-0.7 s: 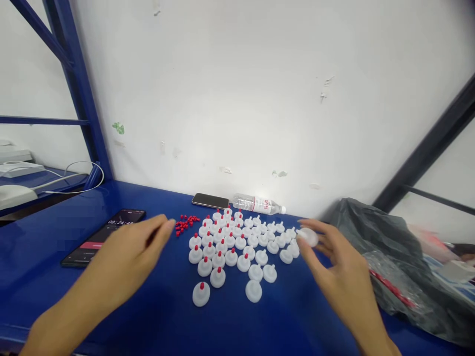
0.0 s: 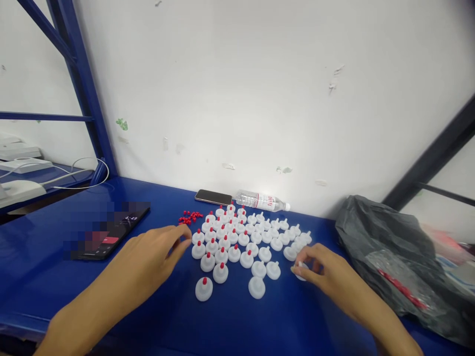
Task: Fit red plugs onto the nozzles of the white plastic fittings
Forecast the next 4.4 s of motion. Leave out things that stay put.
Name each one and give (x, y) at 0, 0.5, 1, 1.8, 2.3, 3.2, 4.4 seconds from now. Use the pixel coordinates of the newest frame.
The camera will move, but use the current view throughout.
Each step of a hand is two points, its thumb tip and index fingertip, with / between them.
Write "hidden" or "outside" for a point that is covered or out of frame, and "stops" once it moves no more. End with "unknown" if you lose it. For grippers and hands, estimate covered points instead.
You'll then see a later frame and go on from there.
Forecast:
white plastic fitting: (301, 271) (287, 269) stops
white plastic fitting: (204, 290) (204, 290) (204, 290) (205, 291) (264, 300) (360, 257) (303, 270)
white plastic fitting: (220, 273) (220, 273) (220, 273) (220, 273) (220, 273) (220, 273) (254, 292)
small red plug: hidden (153, 265) (177, 239) hidden hidden hidden hidden
small red plug: (205, 281) (205, 281) (205, 281) (227, 288) (245, 295) (177, 234) hidden
small red plug: (222, 265) (222, 265) (222, 265) (222, 265) (222, 265) (222, 265) (237, 286)
left hand: (190, 241)/(189, 249) (138, 256)/(141, 250) (172, 238)/(171, 246) (199, 279)/(206, 288) (254, 304)/(255, 302) (176, 233)/(175, 244) (246, 288)/(248, 298)
right hand: (296, 266)/(297, 270) (291, 259)/(292, 266) (290, 260)/(289, 265) (295, 249)/(290, 252) (252, 315)/(247, 294) (339, 258)/(338, 246) (266, 323)/(258, 258)

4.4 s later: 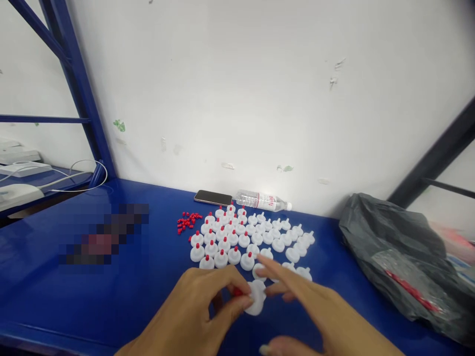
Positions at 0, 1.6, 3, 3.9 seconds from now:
white plastic fitting: (255, 298) (324, 268) hidden (307, 269)
white plastic fitting: (207, 264) (207, 264) (262, 298) (329, 262)
small red plug: (237, 292) (188, 244) stops
left hand: (246, 294)/(248, 304) (177, 232)/(179, 236) (248, 298)/(252, 313) (181, 231)/(184, 232)
right hand: (268, 332)/(259, 261) (317, 262)/(321, 263) (248, 318)/(253, 296) (324, 256)/(322, 258)

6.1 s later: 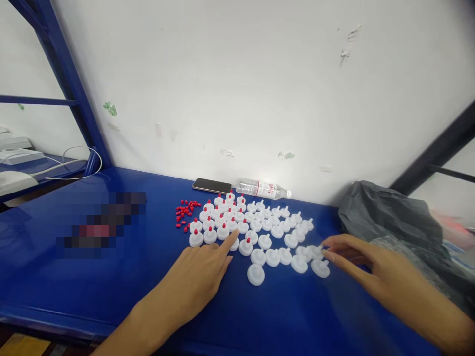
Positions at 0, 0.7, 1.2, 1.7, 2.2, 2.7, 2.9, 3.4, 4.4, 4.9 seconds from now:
white plastic fitting: (234, 242) (251, 278) (272, 275) (290, 272) hidden hidden hidden (291, 272) stops
white plastic fitting: (246, 247) (246, 247) (246, 247) (246, 247) (246, 247) (230, 270) (241, 266) (234, 252) (342, 245) (323, 258)
small red plug: (235, 251) (236, 275) hidden hidden hidden hidden hidden hidden hidden hidden
small red plug: (248, 240) (248, 240) (248, 240) (248, 240) (239, 251) (230, 262) (233, 260) hidden hidden hidden
small red plug: (196, 231) (196, 231) (196, 231) (196, 231) (196, 231) (196, 231) (196, 231) (196, 231) (196, 231) (208, 240)
left hand: (228, 257)/(239, 233) (234, 280)/(235, 287) (186, 228)/(176, 246) (173, 224)/(175, 216) (189, 233)/(194, 228) (227, 264)/(230, 271) (234, 263)/(233, 271) (223, 246)/(213, 276) (176, 228)/(179, 235) (199, 229)/(199, 230)
right hand: (324, 253)/(323, 250) (240, 293)/(238, 279) unknown

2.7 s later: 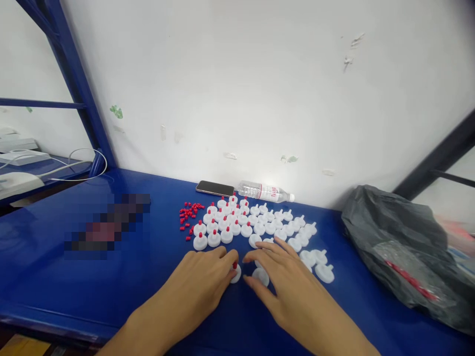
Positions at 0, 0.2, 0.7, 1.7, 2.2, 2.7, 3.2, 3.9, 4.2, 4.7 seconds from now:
white plastic fitting: (235, 273) (247, 270) (240, 256) (347, 250) (328, 262) stops
white plastic fitting: (200, 242) (200, 242) (200, 242) (200, 242) (201, 242) (248, 262) (258, 264) (255, 273) (358, 227) (333, 241)
small red plug: (200, 234) (200, 234) (200, 234) (200, 234) (213, 244) (232, 257) (243, 263) hidden hidden hidden
left hand: (231, 267)/(234, 274) (239, 266)/(238, 275) (229, 249)/(219, 279) (180, 230)/(182, 237) (203, 231)/(203, 233) (239, 259)/(240, 261) (244, 265)/(248, 264) (248, 266)/(241, 299) (188, 211)/(185, 227) (174, 229)/(180, 233)
right hand: (250, 277)/(242, 267) (239, 285)/(238, 271) (286, 253)/(279, 263) (340, 247)/(338, 245) (333, 255)/(325, 251) (257, 294)/(256, 232) (251, 276)/(242, 231) (271, 273)/(238, 256) (338, 229)/(342, 215) (333, 236)/(333, 238)

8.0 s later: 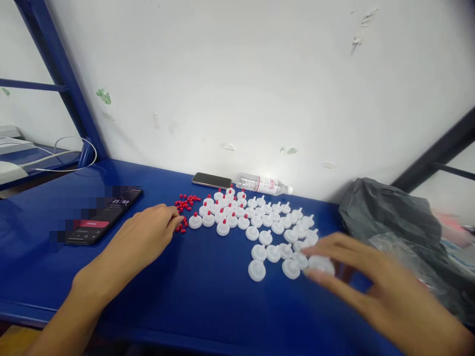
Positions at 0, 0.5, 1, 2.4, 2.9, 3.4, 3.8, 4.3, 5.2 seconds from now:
white plastic fitting: (321, 266) (278, 278) stops
white plastic fitting: (223, 228) (223, 228) (224, 229) (251, 269) (275, 273) (295, 277) (310, 280) stops
white plastic fitting: (195, 222) (195, 222) (195, 222) (195, 222) (195, 222) (195, 222) (195, 222) (195, 223) (278, 285)
small red plug: (196, 214) (196, 214) (196, 214) (196, 214) (196, 214) (196, 214) (196, 214) (195, 216) (267, 294)
left hand: (180, 216)/(175, 230) (181, 214)/(181, 214) (219, 244)/(228, 223) (237, 268)/(229, 285) (166, 207)/(168, 216) (170, 220)/(176, 217) (177, 214)/(179, 213) (190, 222)/(197, 219) (267, 303)/(263, 293)
right hand: (308, 269)/(303, 254) (284, 275)/(274, 270) (278, 269)/(271, 256) (241, 270)/(237, 263) unknown

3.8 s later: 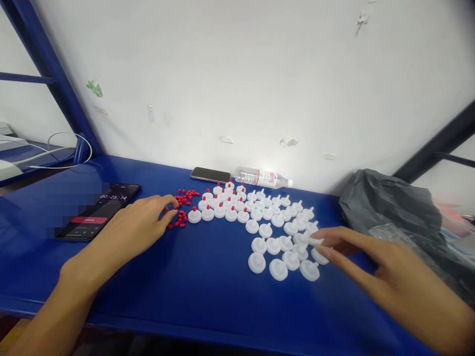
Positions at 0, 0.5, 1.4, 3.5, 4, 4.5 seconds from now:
white plastic fitting: (194, 216) (195, 218) (279, 277) (332, 274) stops
white plastic fitting: (208, 214) (208, 214) (208, 214) (206, 220) (207, 230) (210, 234)
small red plug: (194, 209) (195, 211) (267, 286) hidden hidden hidden
small red plug: (208, 207) (208, 207) (208, 207) hidden (206, 222) (206, 226)
left hand: (176, 209)/(178, 208) (189, 216)/(197, 214) (267, 295)/(263, 285) (195, 226)/(208, 214) (202, 228)/(207, 229) (204, 227)/(206, 232)
right hand: (318, 247)/(311, 241) (291, 245)/(282, 236) (273, 274)/(247, 261) (314, 283)/(290, 267) unknown

